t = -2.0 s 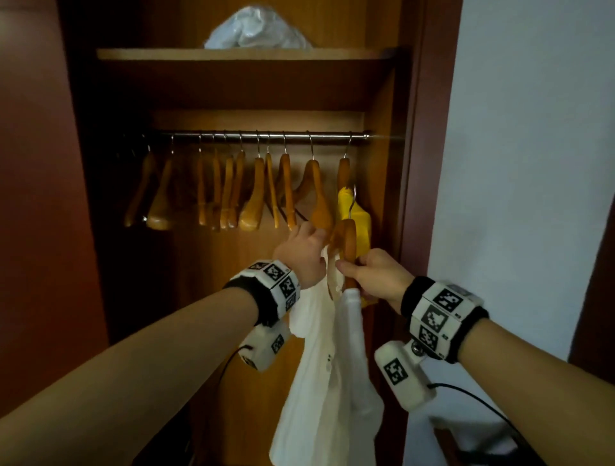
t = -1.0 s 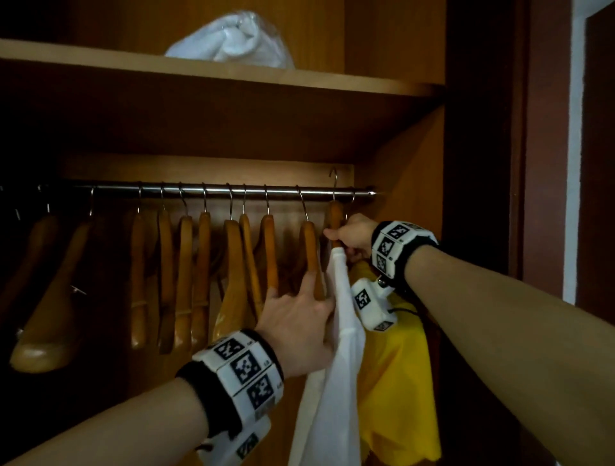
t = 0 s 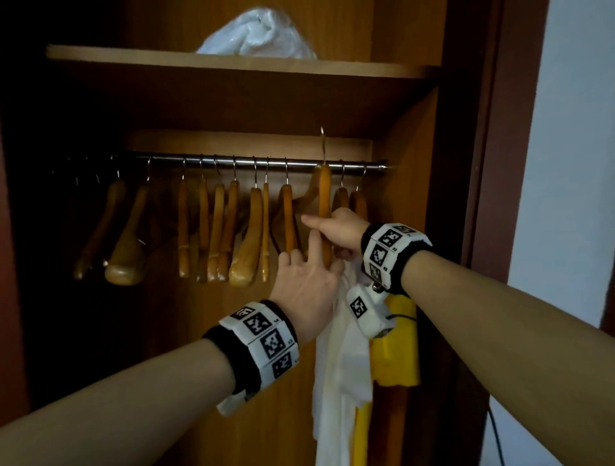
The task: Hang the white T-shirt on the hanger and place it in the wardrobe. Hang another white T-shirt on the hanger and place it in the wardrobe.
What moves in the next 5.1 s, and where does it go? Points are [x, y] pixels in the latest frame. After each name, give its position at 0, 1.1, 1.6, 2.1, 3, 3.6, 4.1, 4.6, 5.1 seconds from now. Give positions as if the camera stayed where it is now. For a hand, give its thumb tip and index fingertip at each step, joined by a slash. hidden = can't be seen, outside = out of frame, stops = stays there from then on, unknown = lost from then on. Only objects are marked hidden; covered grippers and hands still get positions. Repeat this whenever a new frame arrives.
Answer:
left hand: [325, 294]/[337, 253] outside unknown

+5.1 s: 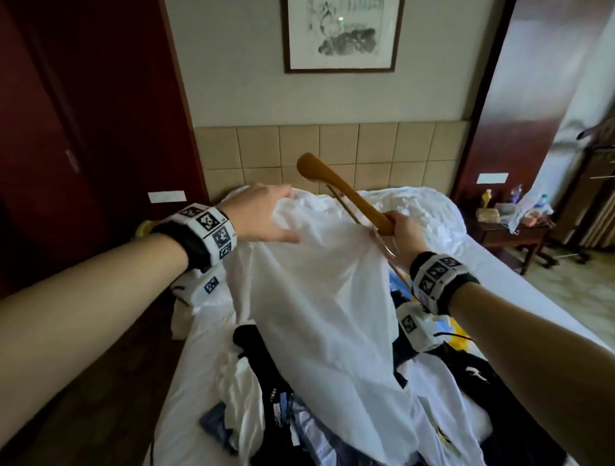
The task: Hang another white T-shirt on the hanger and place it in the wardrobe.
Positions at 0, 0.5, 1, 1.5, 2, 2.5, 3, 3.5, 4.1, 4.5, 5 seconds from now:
wide-shouldered wooden hanger: [380, 222] [390, 197] [357, 213] [364, 196] [381, 181] [413, 190] [425, 194] [423, 205] [396, 215] [399, 164] [493, 112]
white T-shirt with small patch: [322, 307] [320, 271] [315, 311] [300, 294] [321, 294] [306, 287] [341, 318] [328, 290] [352, 342] [362, 314] [373, 304]
left hand: [305, 238]/[292, 208] [247, 236]/[250, 235] [323, 202]/[321, 211] [308, 228]/[299, 225] [262, 261]/[248, 260] [269, 255]/[269, 233] [305, 226]/[302, 245] [294, 191]/[309, 204] [363, 208]/[377, 217] [336, 339]/[338, 304] [304, 343]/[299, 335]
right hand: [373, 231]/[375, 227] [384, 204]/[386, 197] [327, 226]/[349, 223] [353, 204]/[357, 202] [373, 189]/[376, 188] [409, 201]/[410, 202] [417, 213]/[419, 211] [415, 221]/[418, 222] [372, 232]/[379, 226] [382, 189]/[382, 184] [477, 141]/[475, 133]

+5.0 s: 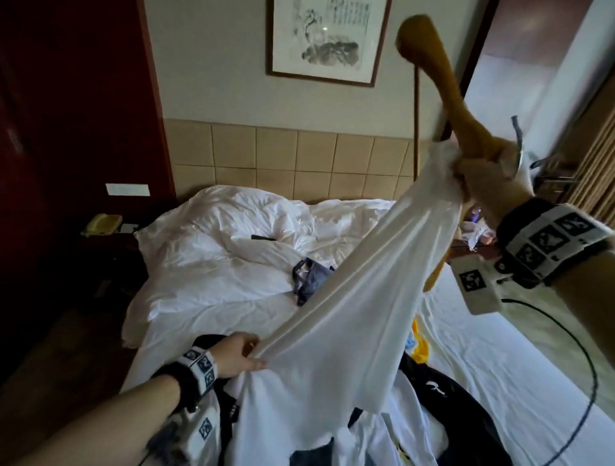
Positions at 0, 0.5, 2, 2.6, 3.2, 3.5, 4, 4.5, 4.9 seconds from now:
wide-shouldered wooden hanger: [476, 142] [394, 224] [349, 235] [306, 258] [357, 271] [378, 231] [346, 210] [325, 292] [338, 317]
white T-shirt with small patch: [346, 327] [279, 340] [272, 344] [270, 362] [263, 350] [247, 361] [251, 368] [276, 370] [288, 381]
left hand: [270, 366]/[264, 357] [288, 221]/[287, 234] [315, 261]/[318, 262] [275, 321]/[285, 278] [223, 295]/[201, 295] [240, 299]/[217, 300] [253, 295]/[223, 297] [207, 290]/[184, 289] [195, 285]/[177, 289]
right hand: [459, 170]/[456, 161] [376, 239]/[377, 228] [320, 243]/[324, 223] [285, 276]/[289, 261] [342, 285]/[345, 279] [360, 243]/[361, 238] [320, 218]/[327, 212] [305, 301]/[307, 301] [328, 334]/[330, 333]

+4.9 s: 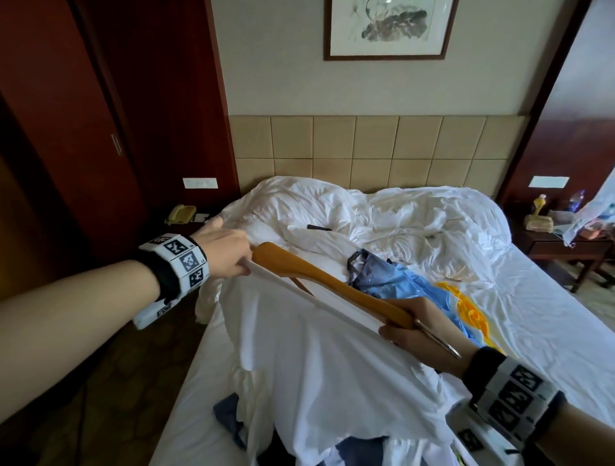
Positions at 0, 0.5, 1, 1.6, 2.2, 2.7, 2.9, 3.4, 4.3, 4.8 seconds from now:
wide-shouldered wooden hanger: [392, 314] [388, 290] [384, 279] [336, 185] [168, 206] outside hidden hidden hidden hidden
white T-shirt with small patch: [336, 375] [368, 394] [357, 389] [352, 340] [237, 364] outside outside hidden hidden hidden
left hand: [251, 272]/[234, 274] [312, 313]/[305, 306] [344, 297]/[336, 281] [298, 223]/[288, 212] [131, 255]/[125, 235] outside unknown
right hand: [381, 331]/[382, 331] [382, 311]/[383, 318] [384, 307]/[388, 307] [414, 247]/[416, 243] [290, 265]/[292, 254] outside unknown

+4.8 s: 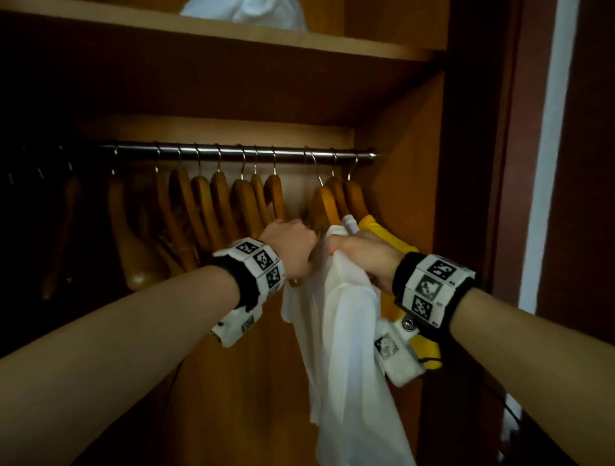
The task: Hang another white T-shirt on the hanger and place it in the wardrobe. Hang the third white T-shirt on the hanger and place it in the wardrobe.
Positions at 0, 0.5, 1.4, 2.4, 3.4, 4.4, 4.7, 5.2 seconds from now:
wide-shouldered wooden hanger: [324, 205] [310, 195] [297, 199] hidden hidden hidden hidden hidden
white T-shirt with small patch: [348, 351] [307, 313] [306, 444] hidden hidden hidden hidden hidden
slim wooden hanger: [275, 192] [272, 193] [333, 196] hidden hidden hidden hidden hidden
left hand: [316, 258]/[312, 252] [269, 243]/[274, 206] [306, 295]/[301, 259] unknown
right hand: [327, 244]/[332, 233] [300, 219]/[303, 227] [295, 244]/[301, 252] unknown

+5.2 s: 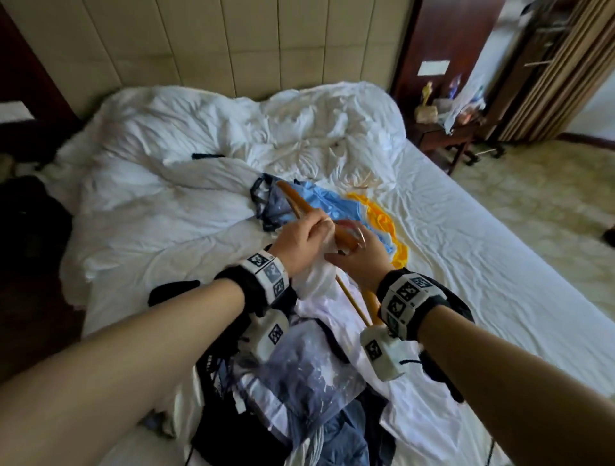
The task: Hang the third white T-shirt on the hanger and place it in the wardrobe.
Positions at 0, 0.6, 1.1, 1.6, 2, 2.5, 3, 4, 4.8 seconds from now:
slim wooden hanger: [344, 236] outside outside outside outside [342, 116] [243, 163] [169, 42] [307, 118]
white T-shirt with signature print: [315, 269] [284, 246] [225, 231] [220, 230] [291, 275] [259, 273] [125, 252] [116, 325] [207, 324]
left hand: [329, 223]/[326, 230] [228, 225]/[208, 220] [103, 41]/[125, 64] [31, 11]/[20, 53] [154, 41]/[169, 1] [178, 41]/[219, 15] outside outside [104, 296]/[54, 304]
right hand: [323, 254]/[334, 225] outside outside outside outside [265, 151]/[297, 94] [231, 198]/[226, 161] [167, 92]/[151, 29] [302, 141]/[302, 104]

